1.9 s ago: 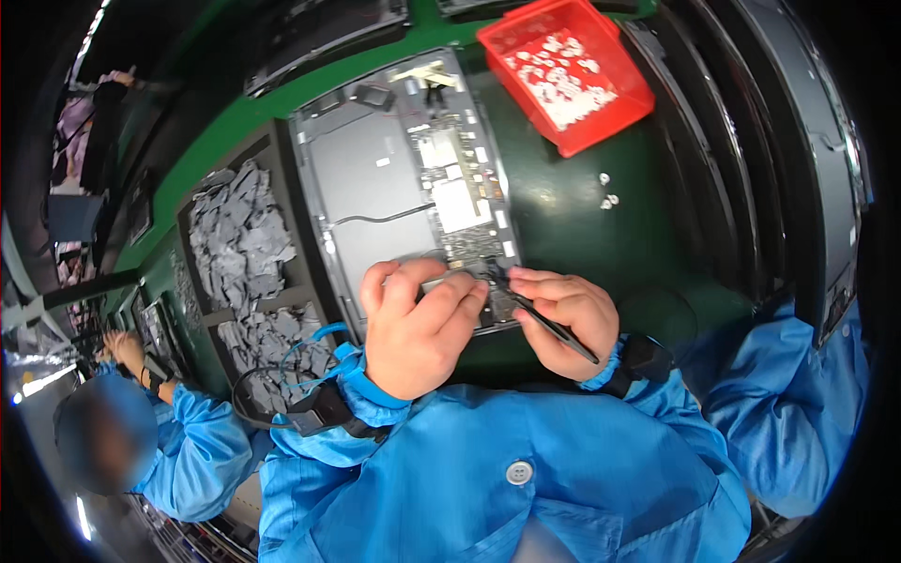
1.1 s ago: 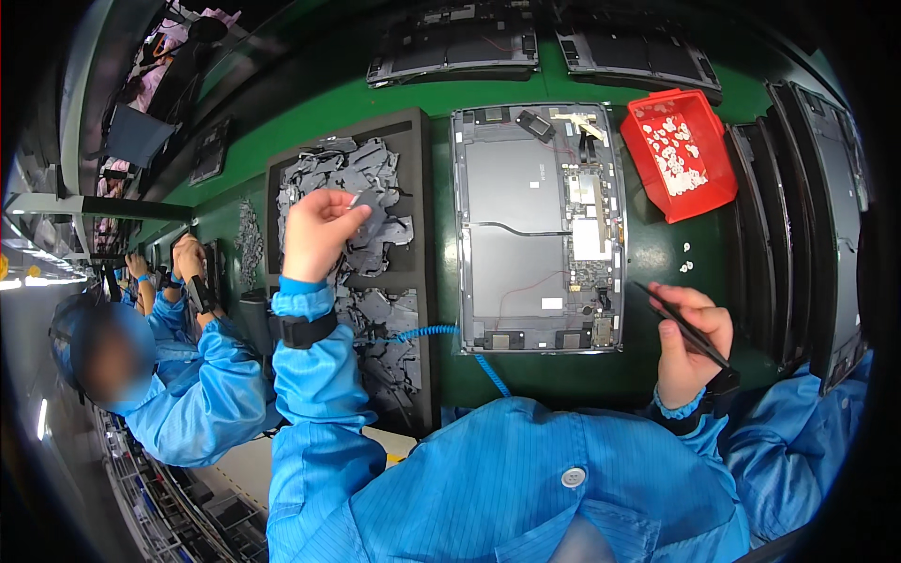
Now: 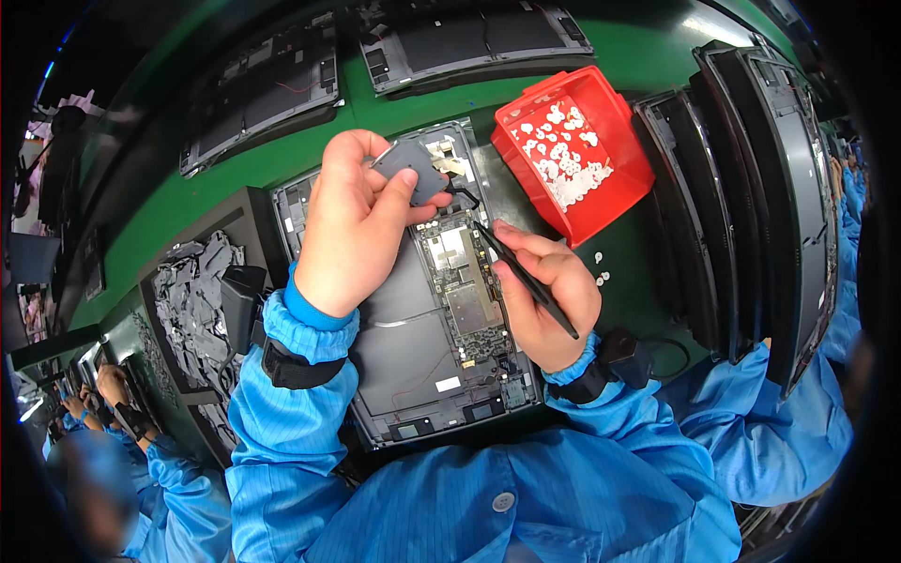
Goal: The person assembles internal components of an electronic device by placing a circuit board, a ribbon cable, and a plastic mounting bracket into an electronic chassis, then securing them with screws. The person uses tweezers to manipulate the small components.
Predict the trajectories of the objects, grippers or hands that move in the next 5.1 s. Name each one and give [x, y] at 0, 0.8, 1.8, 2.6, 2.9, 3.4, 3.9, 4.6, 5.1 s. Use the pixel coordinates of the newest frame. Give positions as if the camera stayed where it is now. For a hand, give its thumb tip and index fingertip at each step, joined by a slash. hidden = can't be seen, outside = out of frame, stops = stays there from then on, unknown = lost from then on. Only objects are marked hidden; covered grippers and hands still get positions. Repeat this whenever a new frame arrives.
black tweezers: [528, 280] [534, 282] [550, 253] [554, 255] [556, 256] [554, 258] [543, 275] [534, 277] [543, 365]
gray plastic bracket with cable: [411, 167] [407, 174] [402, 176] [414, 174] [420, 171] [420, 170] [428, 167] [437, 168] hidden
left hand: [408, 173]/[393, 151] [403, 175]/[394, 153] [399, 173]/[389, 152] [411, 177]/[400, 155] [413, 175]/[400, 151] [414, 174]/[401, 152] [427, 175]/[409, 148] [460, 215]/[419, 148] [359, 166]/[338, 169]
right hand: [495, 269]/[523, 264] [497, 270]/[526, 264] [519, 250]/[540, 247] [520, 250]/[544, 244] [520, 248]/[546, 249] [518, 250]/[542, 251] [505, 252]/[532, 254] [500, 257]/[527, 263] [510, 390]/[518, 358]

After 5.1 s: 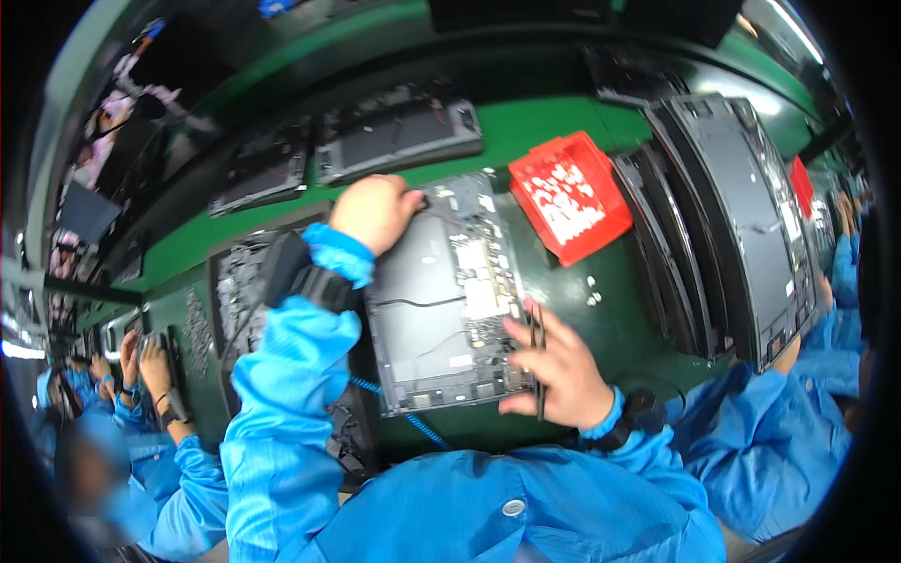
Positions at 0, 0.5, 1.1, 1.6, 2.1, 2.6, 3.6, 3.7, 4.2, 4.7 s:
black tweezers: [538, 359] [549, 352] [572, 98] [580, 81] [551, 77] [476, 76] [568, 306] [556, 317] [540, 332] [547, 354]
gray device chassis with circuit board: [441, 293] [450, 287] [455, 99] [481, 83] [455, 66] [405, 94] [361, 140] stops
gray device chassis with circuit board: [398, 134] [398, 134] [365, 146] [381, 136] [304, 148] [350, 228] [454, 275] stops
left hand: [417, 198]/[401, 199] [422, 178]/[419, 179] [311, 133]/[311, 144] [320, 129]/[320, 149] [215, 136]/[228, 162] [262, 169]/[271, 193] [504, 325]/[509, 314] [503, 325]/[506, 317] [512, 334]/[507, 328] [511, 338]/[507, 332]
right hand: [510, 380]/[518, 348] [508, 385]/[524, 354] [538, 96]/[559, 71] [562, 80]/[582, 61] [535, 66]/[550, 64] [463, 80]/[471, 69] [543, 305]/[544, 299] [533, 319]/[535, 310] [531, 332]/[526, 325] [531, 335]/[529, 328]

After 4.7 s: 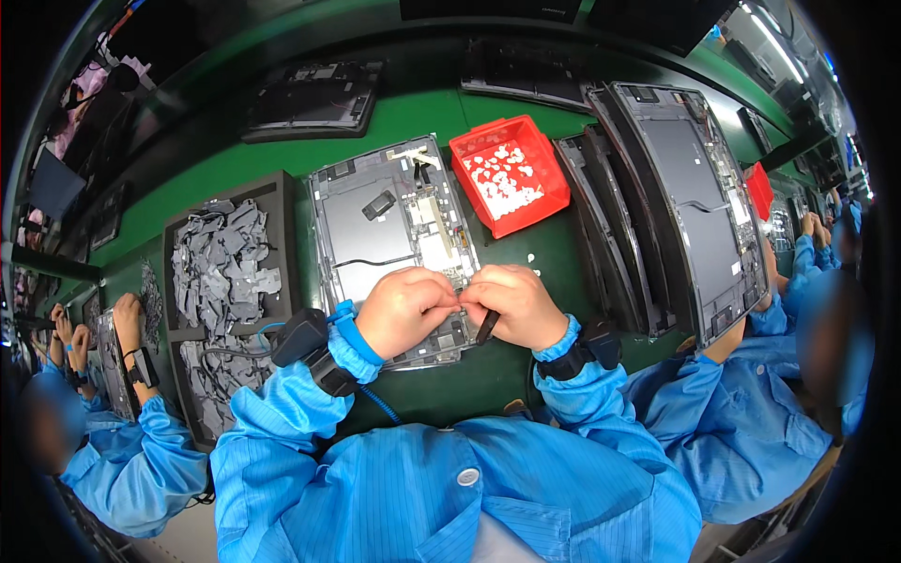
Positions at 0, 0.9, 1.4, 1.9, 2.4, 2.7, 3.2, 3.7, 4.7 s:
black tweezers: [487, 325] [482, 333] [547, 196] [513, 312] [503, 324] [505, 323] [470, 326] [520, 334] [501, 343]
left hand: [451, 309]/[447, 303] [451, 314]/[449, 307] [440, 309]/[448, 300] [437, 310]/[442, 302] [435, 318]/[443, 309] [443, 327]/[450, 313] [434, 333]/[442, 319] [441, 340]/[456, 326] [446, 344]/[451, 332]
right hand: [470, 307]/[468, 299] [470, 313]/[473, 304] [530, 192]/[534, 187] [486, 320]/[505, 299] [477, 321]/[497, 311] [480, 319]/[498, 313] [455, 323]/[465, 315] [488, 328]/[509, 320] [478, 334]/[504, 333]

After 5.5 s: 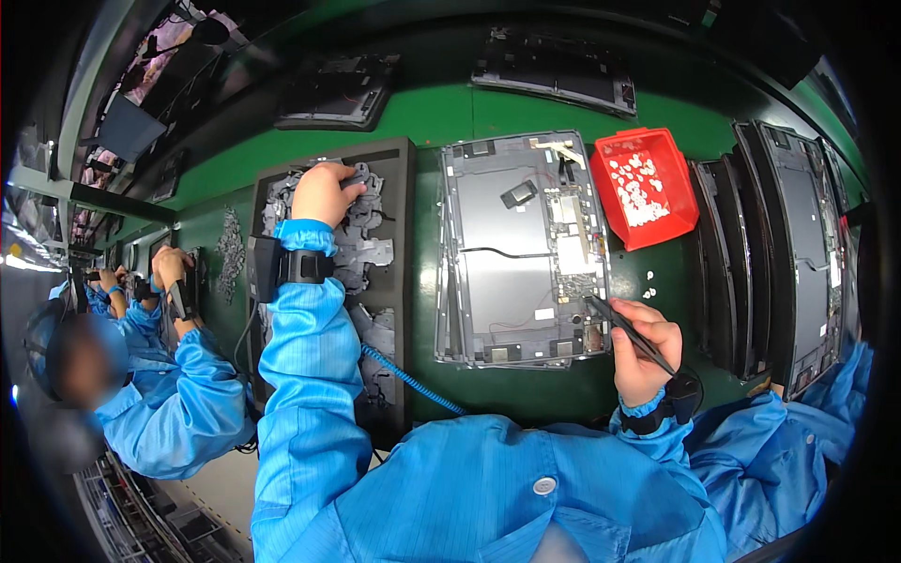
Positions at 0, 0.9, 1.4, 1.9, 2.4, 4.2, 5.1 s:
black tweezers: [632, 335] [633, 251] [607, 247] [614, 248] [614, 245] [625, 239] [607, 253]
gray plastic bracket with cable: hidden [350, 153] [544, 144] [543, 146] [545, 148] [551, 158] [556, 165]
left hand: [360, 190]/[350, 171] [358, 157]/[353, 138] [550, 149]/[544, 135] [549, 154]/[543, 137] [550, 156]/[546, 138] [555, 168]/[545, 149] [564, 200]/[546, 149]
right hand: [612, 329]/[640, 329] [604, 246]/[627, 236] [586, 235]/[607, 231] [590, 237]/[616, 235] [592, 235]/[614, 235] [603, 224]/[620, 237] [589, 234]/[608, 241]

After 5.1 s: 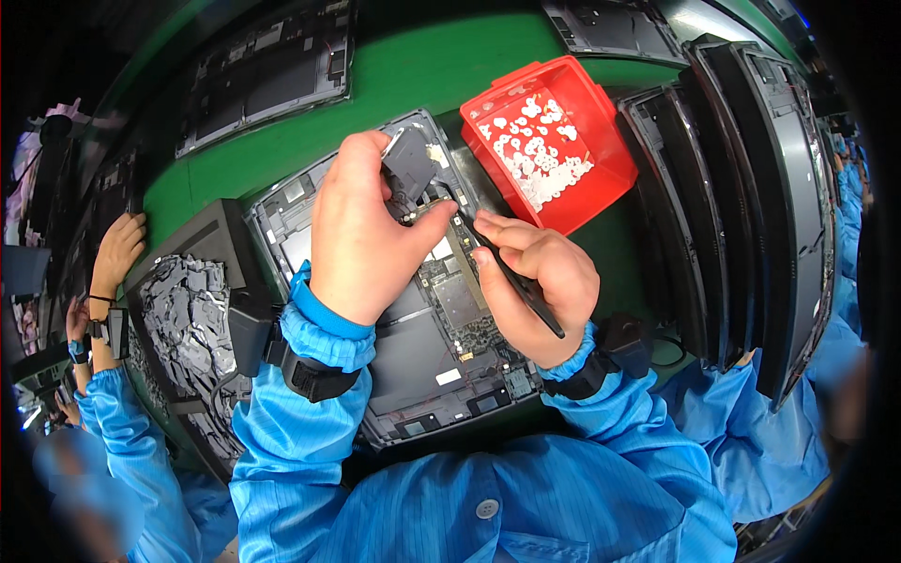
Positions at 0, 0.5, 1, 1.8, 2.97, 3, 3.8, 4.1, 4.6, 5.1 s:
black tweezers: [512, 276] [573, 358] [594, 349] outside outside outside [496, 319] [493, 326] [530, 281] [559, 311]
gray device chassis with circuit board: [398, 286] [401, 285] [416, 296] [383, 9] [149, 145] stops
gray device chassis with circuit board: [268, 77] [268, 77] [268, 77] [259, 88] [379, 259] [380, 259] [372, 286] stops
gray plastic bracket with cable: [410, 162] [376, 156] [362, 160] hidden hidden hidden hidden hidden hidden hidden
left hand: [436, 204]/[387, 145] [340, 165]/[305, 143] [353, 179]/[319, 163] [205, 109]/[183, 123] [322, 144]/[302, 154] [321, 146]/[298, 151] [443, 317]/[444, 309] [454, 320]/[452, 314] [462, 322]/[460, 314] [441, 330]/[449, 321]
right hand: [482, 252]/[510, 261] [528, 365]/[541, 344] [544, 354]/[566, 334] outside outside outside [480, 322]/[476, 316] [473, 324]/[473, 319] [511, 277]/[519, 276] [517, 313]/[525, 302]

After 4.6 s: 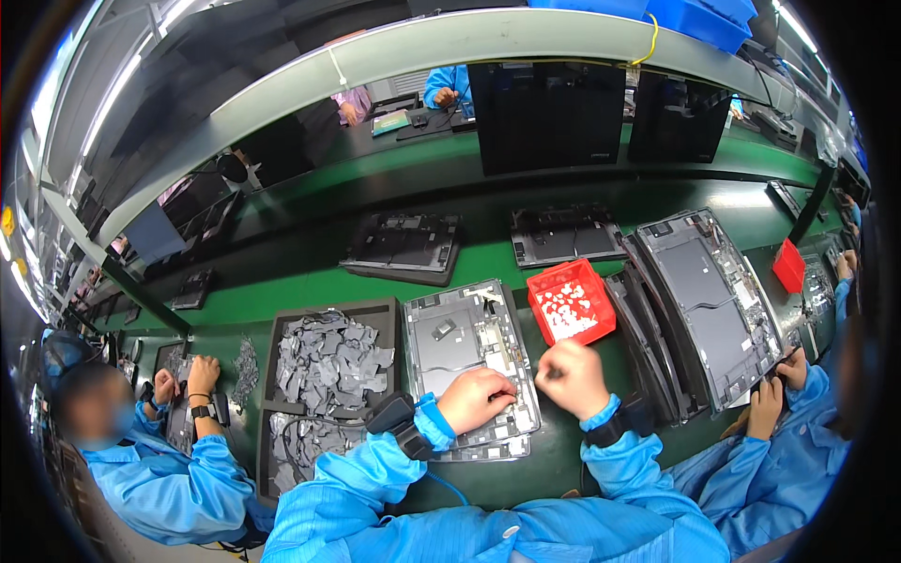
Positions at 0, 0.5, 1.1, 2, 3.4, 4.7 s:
black tweezers: [553, 372] [568, 385] [549, 407] [540, 421] [556, 416] [459, 306]
left hand: [511, 400]/[511, 393] [498, 398]/[504, 390] [495, 405]/[500, 398] [491, 420]/[504, 404] [376, 365]/[382, 345] [359, 343]/[353, 337]
right hand: [543, 371]/[547, 367] [543, 385]/[548, 377] [527, 411]/[541, 403] [522, 416]/[535, 412] [537, 416]/[556, 411] [445, 336]/[450, 335]

